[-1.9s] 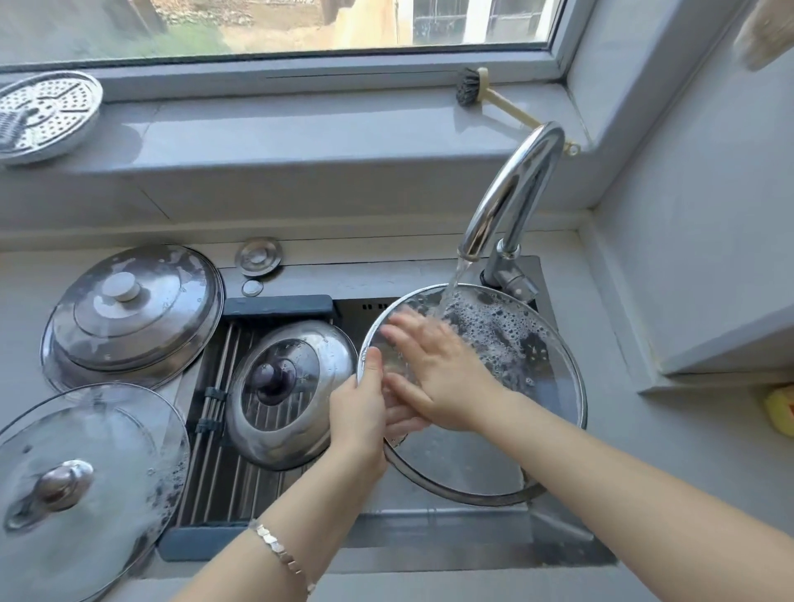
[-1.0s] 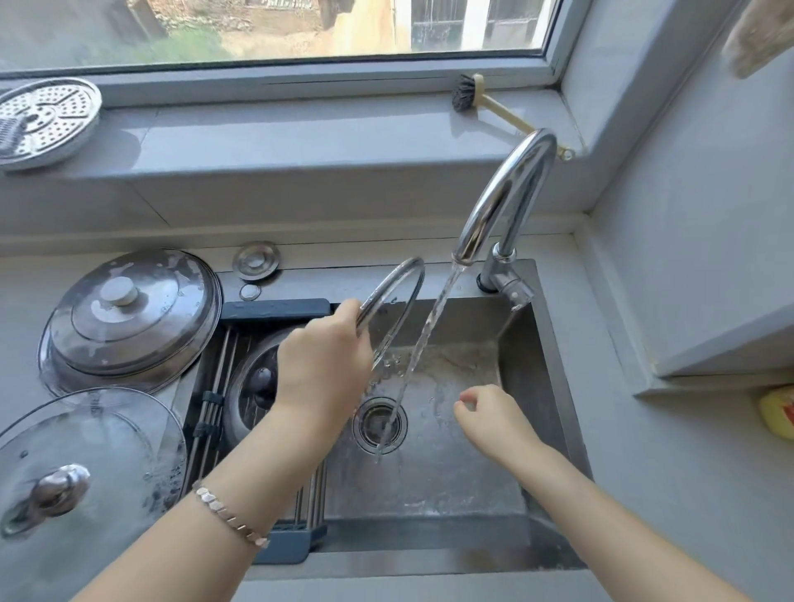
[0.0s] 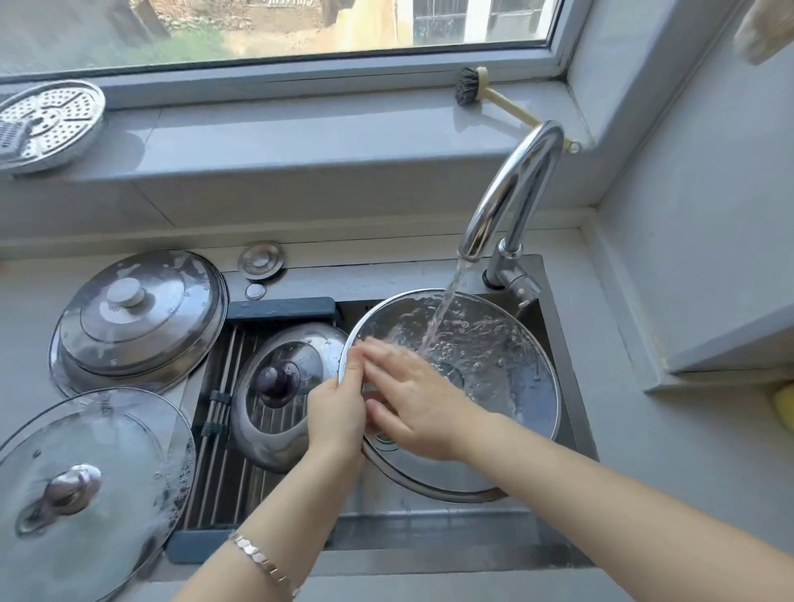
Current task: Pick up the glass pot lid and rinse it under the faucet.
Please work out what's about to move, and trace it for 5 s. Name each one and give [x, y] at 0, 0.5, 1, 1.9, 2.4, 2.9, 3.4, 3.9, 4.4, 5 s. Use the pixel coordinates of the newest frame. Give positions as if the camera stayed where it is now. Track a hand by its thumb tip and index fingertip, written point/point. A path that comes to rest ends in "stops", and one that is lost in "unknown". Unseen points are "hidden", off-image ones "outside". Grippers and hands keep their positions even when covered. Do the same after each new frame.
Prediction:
glass pot lid with black knob: [449, 393] [433, 401] [407, 358] [427, 379] [428, 383] [457, 349] [401, 367] [437, 376] [401, 380] [379, 390]
left hand: [359, 343]/[386, 369] [366, 341]/[380, 373] [359, 309]/[366, 320] [432, 383]/[407, 317] [396, 344]/[414, 367] [357, 367]/[397, 368] [312, 354]/[333, 379] [453, 305]/[443, 336] [403, 309]/[393, 340] [334, 305]/[359, 353]
right hand: [362, 398]/[348, 346] [416, 344]/[425, 302] [482, 360]/[460, 369] [497, 361]/[487, 379] [522, 331]/[504, 354] [527, 274]/[513, 286] [487, 339]/[467, 353] [513, 358]/[509, 347] [486, 324]/[501, 295] [407, 399]/[407, 383]

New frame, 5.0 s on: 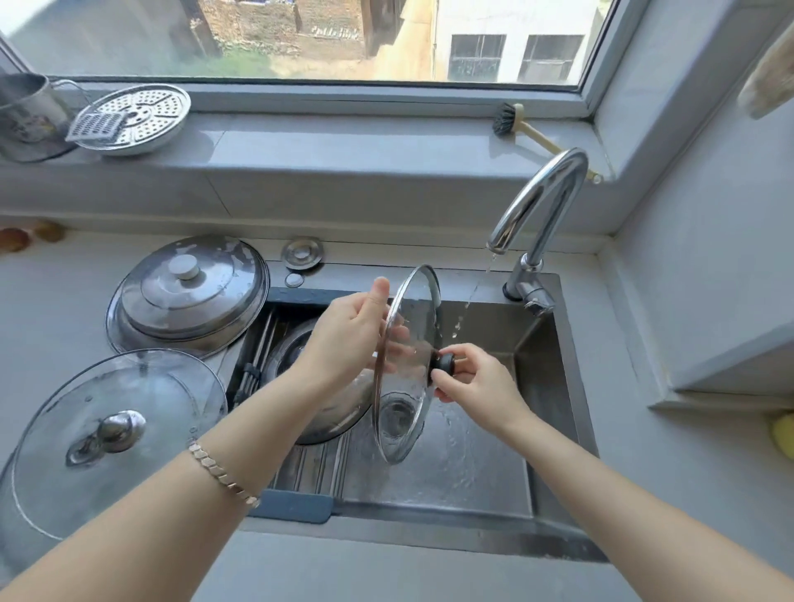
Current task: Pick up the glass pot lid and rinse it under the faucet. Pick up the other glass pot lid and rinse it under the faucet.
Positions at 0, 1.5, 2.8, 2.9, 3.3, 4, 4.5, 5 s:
glass pot lid with black knob: [408, 365] [304, 409] stops
glass pot lid with steel knob: [120, 444] [120, 444] [407, 397] [446, 394] [467, 385] [447, 353] [455, 360] [454, 369]
left hand: [386, 279]/[400, 323] [170, 427]/[180, 431] [385, 346]/[366, 316] [378, 326]/[336, 304] [370, 322]/[409, 350] [368, 289]/[401, 319] [377, 291]/[409, 321] [389, 296]/[424, 328]
right hand: [432, 376]/[434, 361] [261, 416]/[282, 397] [500, 337]/[477, 361] [542, 341]/[518, 363] [561, 335]/[533, 356] [533, 309]/[535, 307] [535, 312]/[526, 323] [408, 328]/[416, 289]

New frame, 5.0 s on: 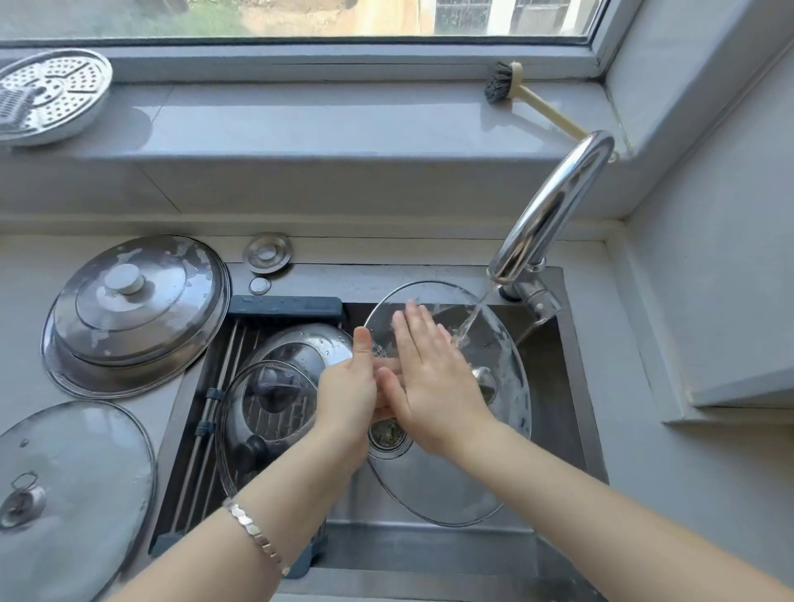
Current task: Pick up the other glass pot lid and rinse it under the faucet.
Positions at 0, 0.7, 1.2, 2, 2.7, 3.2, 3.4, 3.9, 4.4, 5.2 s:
glass pot lid with steel knob: [444, 402] [456, 420] [434, 403] [402, 367] [463, 419] [418, 349] [403, 342] [404, 347] [470, 439] [461, 367]
left hand: [361, 322]/[406, 360] [356, 334]/[399, 374] [332, 328]/[377, 366] [287, 338]/[340, 359] [344, 337]/[386, 378] [303, 321]/[357, 346] [285, 318]/[345, 339] [284, 327]/[343, 347] [343, 396]/[382, 422] [434, 384]/[447, 361]
right hand: [384, 368]/[396, 308] [379, 341]/[399, 294] [447, 308]/[450, 280] [422, 391]/[460, 326] [436, 305]/[445, 260] [391, 431]/[378, 374] [447, 389]/[487, 333] [390, 420]/[437, 343] [536, 378]/[527, 383] [473, 331]/[471, 340]

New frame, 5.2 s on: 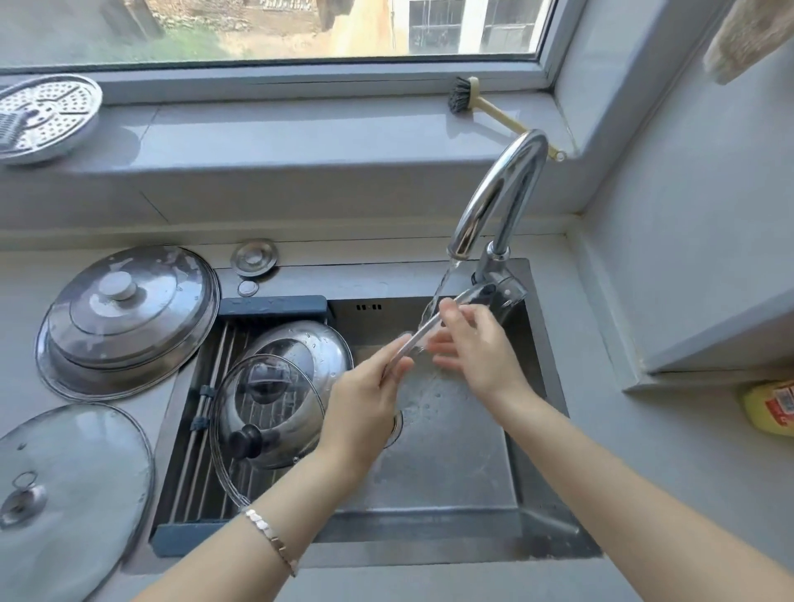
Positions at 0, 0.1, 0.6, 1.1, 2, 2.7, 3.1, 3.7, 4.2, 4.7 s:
glass pot lid with steel knob: [428, 333] [421, 366] [431, 360] [461, 391] [413, 380] [440, 376] [451, 379] [470, 371] [431, 321] [398, 309]
left hand: [408, 354]/[419, 333] [382, 333]/[394, 326] [322, 324]/[357, 338] [345, 335]/[381, 351] [330, 311]/[355, 333] [328, 327]/[363, 343] [335, 331]/[375, 348] [345, 323]/[382, 344] [309, 311]/[353, 317] [279, 299]/[327, 310]
right hand: [440, 305]/[439, 316] [438, 322]/[443, 307] [375, 353]/[399, 291] [365, 364]/[369, 307] [420, 356]/[441, 312] [349, 392]/[344, 327] [371, 373]/[368, 313] [353, 322]/[361, 273] [348, 375]/[347, 315] [363, 437]/[350, 378]

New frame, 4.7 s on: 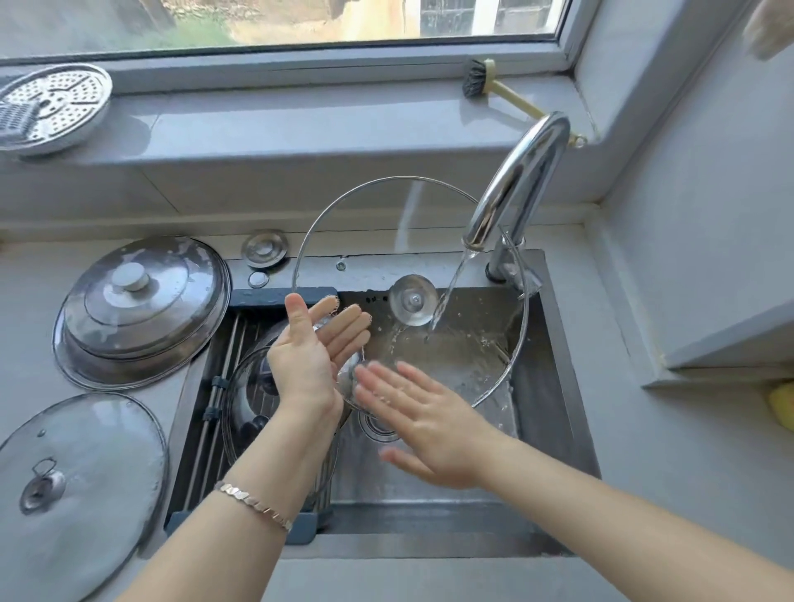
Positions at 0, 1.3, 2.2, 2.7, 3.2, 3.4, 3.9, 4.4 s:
glass pot lid with steel knob: [411, 302] [457, 326] [484, 390] [423, 367] [445, 381] [467, 363] [478, 364] [427, 386]
left hand: [290, 291]/[338, 302] [345, 332]/[373, 340] [547, 447]/[510, 392] [381, 341]/[402, 339] [335, 350]/[378, 378] [351, 368]/[392, 383] [356, 368]/[391, 395] [309, 325]/[333, 353]
right hand: [375, 431]/[361, 372] [553, 286]/[544, 293] [524, 321]/[525, 331] [512, 318]/[504, 333] [549, 332]/[530, 354] [571, 301]/[551, 334] [583, 290]/[563, 325] [522, 355]/[505, 372]

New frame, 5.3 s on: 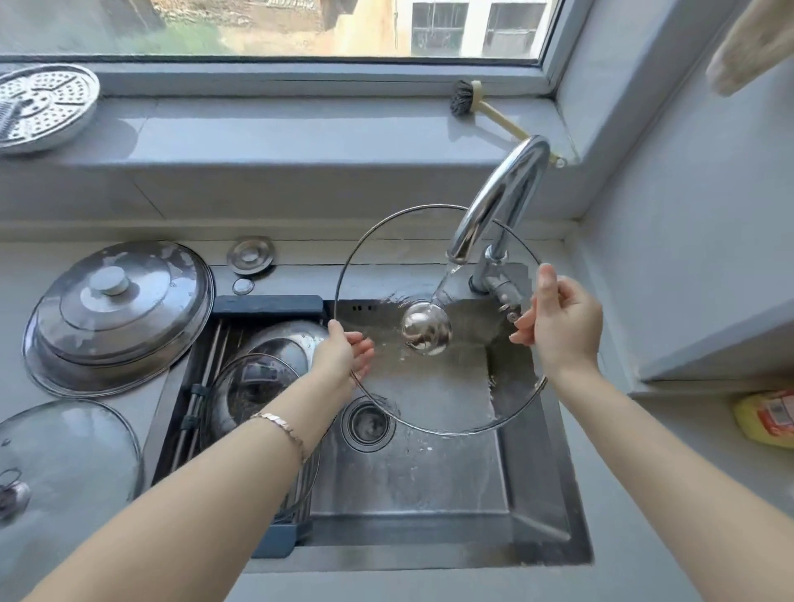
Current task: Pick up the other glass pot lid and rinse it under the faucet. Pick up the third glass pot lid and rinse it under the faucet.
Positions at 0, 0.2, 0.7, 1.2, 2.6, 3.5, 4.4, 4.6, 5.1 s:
glass pot lid with steel knob: [443, 319] [457, 316] [368, 370] [379, 374] [368, 405] [322, 400] [255, 387] [235, 389] [234, 395]
glass pot lid with ring handle: [25, 509] [25, 509] [25, 509] [25, 509] [25, 509] [25, 509] [25, 509] [25, 509] [10, 525]
left hand: [333, 321]/[364, 337] [345, 311]/[371, 330] [265, 324]/[288, 358] [300, 307]/[313, 349] [340, 298]/[357, 353] [171, 442]/[183, 417] [121, 437]/[138, 422] [29, 466]/[39, 438] outside
right hand: [548, 263]/[533, 305] [569, 273]/[554, 314] [364, 328]/[384, 320] [424, 340]/[415, 346] [398, 397]/[404, 386] [279, 366]/[294, 350] [214, 373]/[246, 347] [197, 354]/[222, 329] [193, 415]/[206, 406]

